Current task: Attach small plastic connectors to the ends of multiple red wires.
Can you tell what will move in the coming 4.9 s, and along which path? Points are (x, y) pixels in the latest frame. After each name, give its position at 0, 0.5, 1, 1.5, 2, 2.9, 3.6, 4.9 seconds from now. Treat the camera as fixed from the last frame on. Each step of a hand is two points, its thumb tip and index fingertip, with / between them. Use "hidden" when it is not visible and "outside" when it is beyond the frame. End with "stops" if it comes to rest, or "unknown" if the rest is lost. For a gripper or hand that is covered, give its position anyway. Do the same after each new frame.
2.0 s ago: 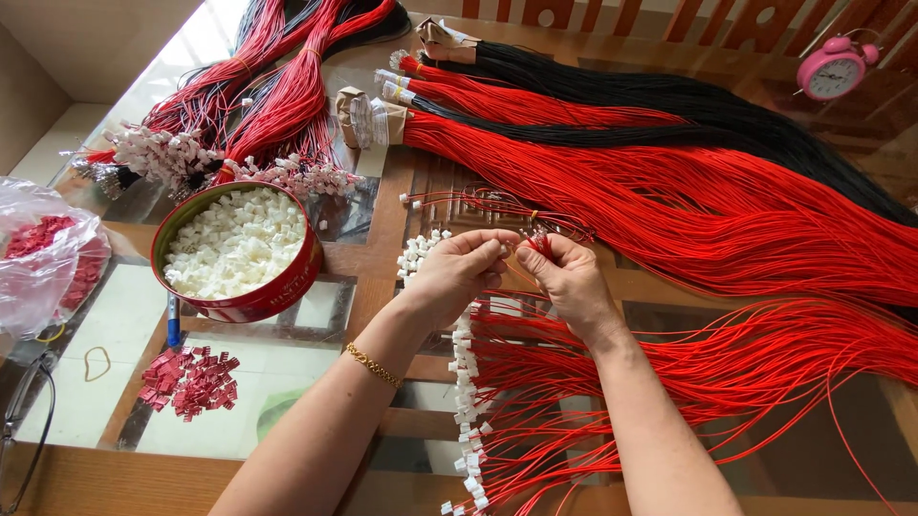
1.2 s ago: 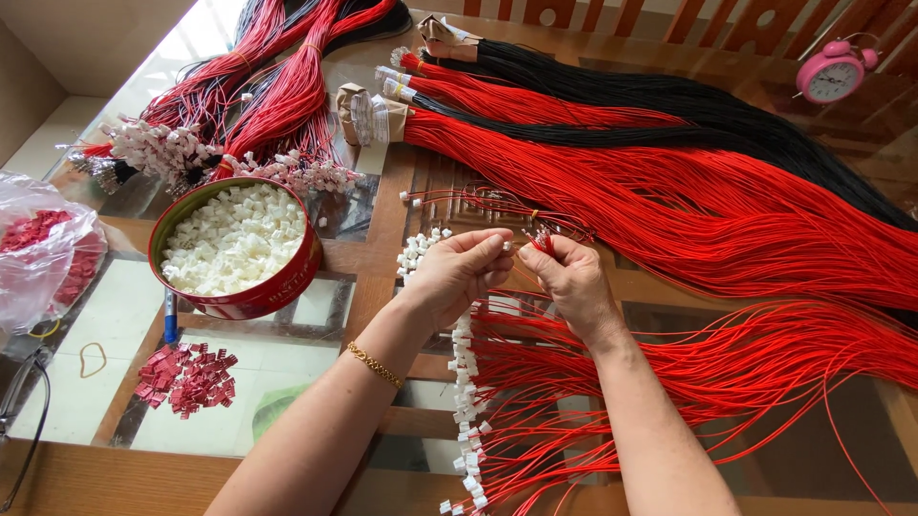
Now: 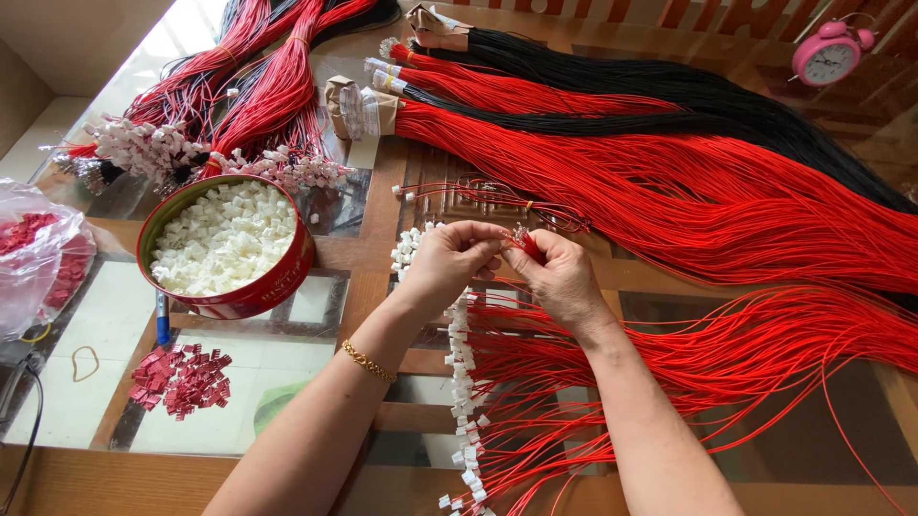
small bunch of red wires: (529, 245) (564, 219) (546, 230) (540, 234) (533, 237) (569, 219) (551, 232) (538, 236)
small white plastic connector: (505, 238) (487, 249) (487, 249) hidden hidden hidden hidden hidden
small white plastic connector: hidden hidden hidden (503, 237) (499, 239) (486, 250) (486, 250) hidden
left hand: (496, 244)/(503, 234) (438, 242)/(445, 229) (449, 237)/(450, 234) (496, 239)/(498, 226) (492, 238)/(499, 226) (465, 275)/(465, 271) (462, 247)/(460, 243) (494, 242)/(497, 226)
right hand: (506, 254)/(512, 263) (553, 215)/(548, 225) (526, 230)/(526, 238) (519, 236)/(521, 250) (515, 242)/(519, 257) (546, 220)/(536, 228) (523, 234)/(526, 235) (517, 250)/(520, 247)

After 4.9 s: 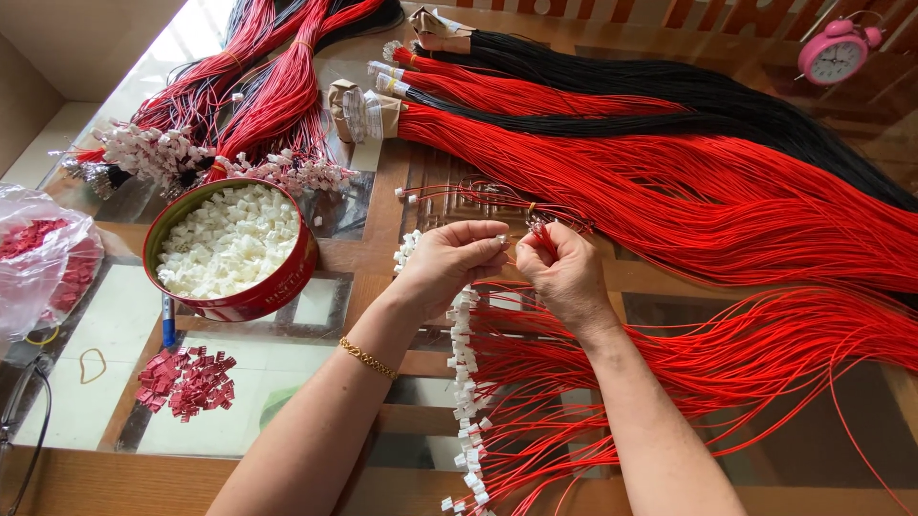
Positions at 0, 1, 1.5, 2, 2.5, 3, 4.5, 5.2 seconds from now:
small bunch of red wires: (542, 236) (560, 225) (527, 247) (547, 230) (549, 230) (543, 229) (538, 237) (532, 241)
left hand: (498, 242)/(501, 227) (476, 285)/(482, 279) (514, 252)/(514, 245) (449, 220)/(452, 208) (454, 248)/(451, 238) (498, 245)/(496, 229) (495, 243)/(501, 229) (502, 247)/(505, 234)
right hand: (521, 251)/(524, 247) (539, 229)/(534, 229) (511, 253)/(513, 268) (532, 237)/(531, 242) (528, 239)/(530, 243) (526, 235)/(523, 243) (518, 252)/(520, 251) (509, 255)/(517, 259)

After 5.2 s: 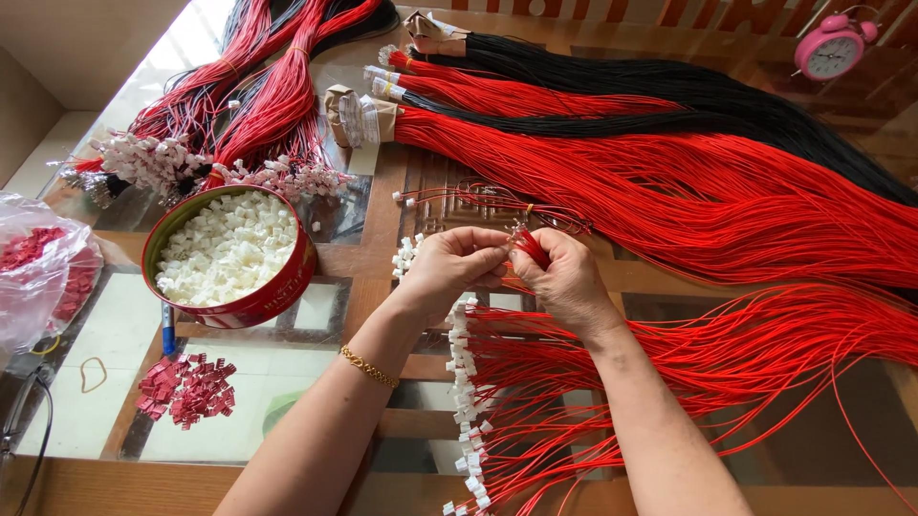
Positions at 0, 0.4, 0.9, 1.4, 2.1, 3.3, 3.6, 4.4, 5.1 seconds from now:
small bunch of red wires: (529, 245) (561, 223) (534, 238) (537, 240) (540, 244) (536, 249) (533, 247) (548, 236) (534, 248)
small white plastic connector: (509, 241) (479, 261) (479, 261) (479, 261) hidden hidden hidden hidden hidden
small white plastic connector: hidden hidden hidden hidden (502, 245) (499, 249) (510, 246) (483, 262) hidden
left hand: (500, 252)/(502, 238) (444, 275)/(464, 260) (436, 259)/(426, 243) (460, 233)/(466, 230) (495, 249)/(507, 233) (500, 254)/(500, 235) (504, 258)/(504, 240) (442, 260)/(439, 246) (503, 254)/(503, 247)
right hand: (507, 259)/(515, 263) (558, 222)/(543, 225) (520, 242)/(523, 246) (518, 244)/(524, 247) (515, 254)/(519, 252) (511, 261)/(515, 260) (511, 259)/(514, 265) (531, 238)/(538, 238) (511, 254)/(517, 255)

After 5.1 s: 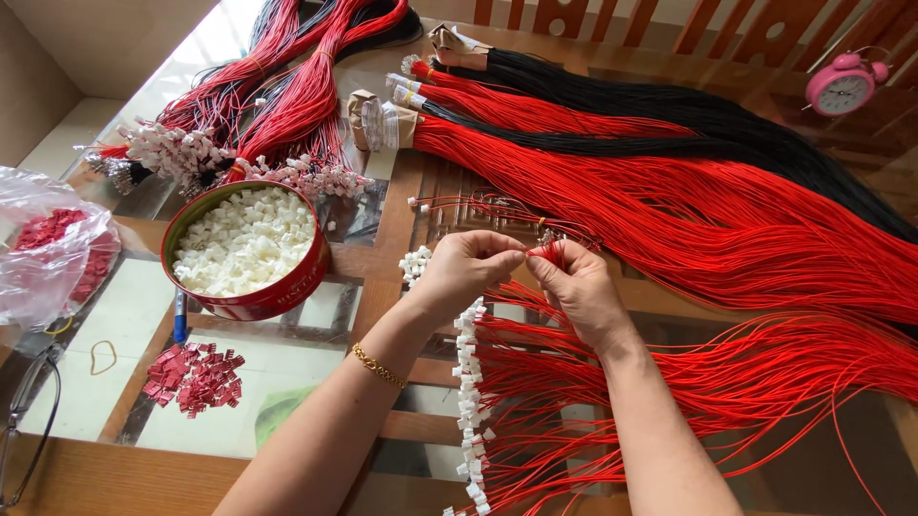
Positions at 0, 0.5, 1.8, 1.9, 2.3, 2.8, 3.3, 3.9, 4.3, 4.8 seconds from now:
small white plastic connector: (524, 254) (519, 251) (528, 250) (527, 251) (521, 248) (527, 246) (494, 263) hidden hidden hidden
left hand: (520, 258)/(520, 251) (519, 250)/(520, 249) (516, 254)/(524, 240) (517, 252)/(524, 241) (516, 245)/(522, 235) (514, 250)/(521, 240) (450, 259)/(463, 235) (493, 247)/(502, 233) (506, 250)/(512, 238) (507, 250)/(513, 239)
right hand: (526, 258)/(532, 260) (536, 252)/(542, 257) (530, 259)/(533, 267) (530, 259)/(530, 267) (532, 247)/(529, 257) (531, 243)/(528, 256) (536, 248)/(545, 243) (527, 250)/(528, 257) (528, 251)/(531, 260) (529, 259)/(532, 266)

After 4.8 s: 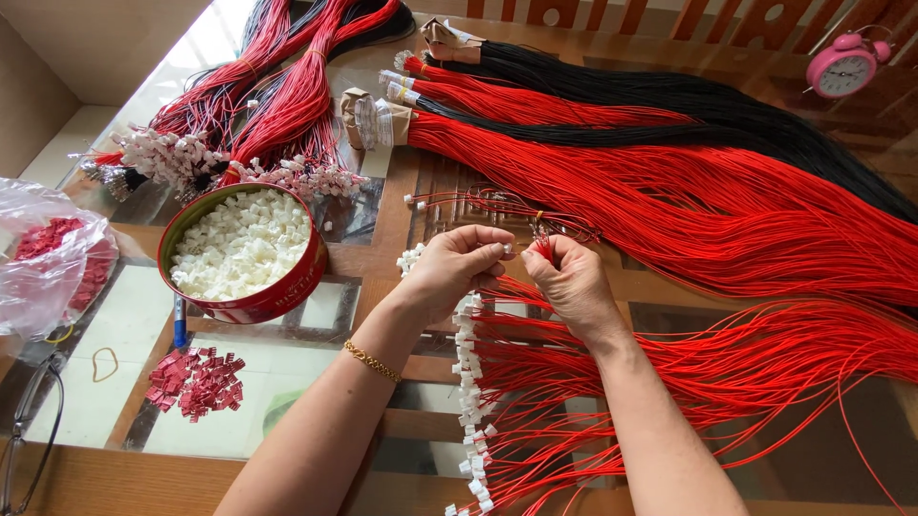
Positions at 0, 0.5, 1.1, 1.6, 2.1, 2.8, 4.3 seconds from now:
left hand: (501, 247)/(507, 236) (509, 253)/(511, 241) (499, 249)/(505, 238) (484, 255)/(487, 250) (451, 286)/(446, 253) (455, 266)/(453, 265) (500, 244)/(508, 234)

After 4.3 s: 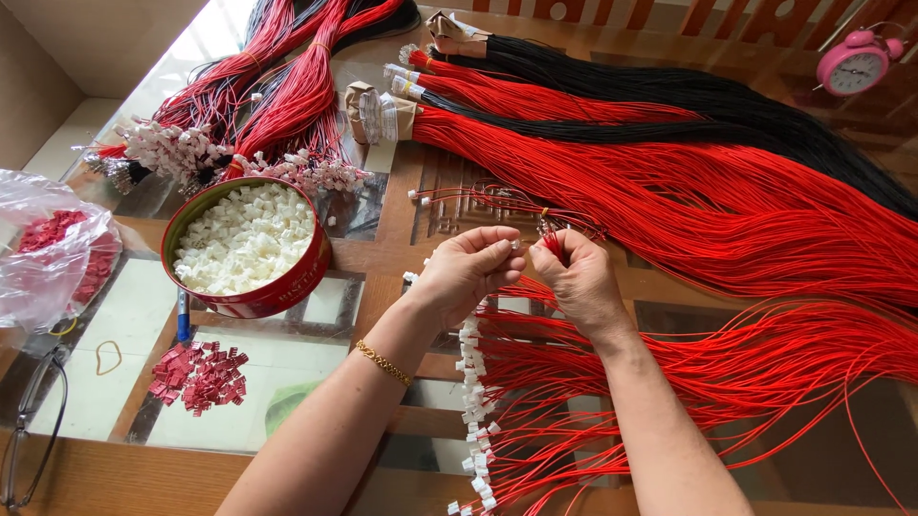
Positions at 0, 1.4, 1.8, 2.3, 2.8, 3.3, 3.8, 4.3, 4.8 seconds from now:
small white plastic connector: (515, 245) (498, 254) hidden hidden hidden hidden hidden hidden hidden
small white plastic connector: hidden hidden (518, 243) (513, 242) (523, 246) (496, 256) (496, 256) hidden hidden
left hand: (505, 240)/(513, 231) (485, 240)/(484, 231) (509, 246)/(520, 231) (504, 241)/(512, 228) (516, 254)/(519, 239) (455, 221)/(466, 209) (455, 252)/(450, 245) (516, 250)/(521, 235) (509, 245)/(512, 232)

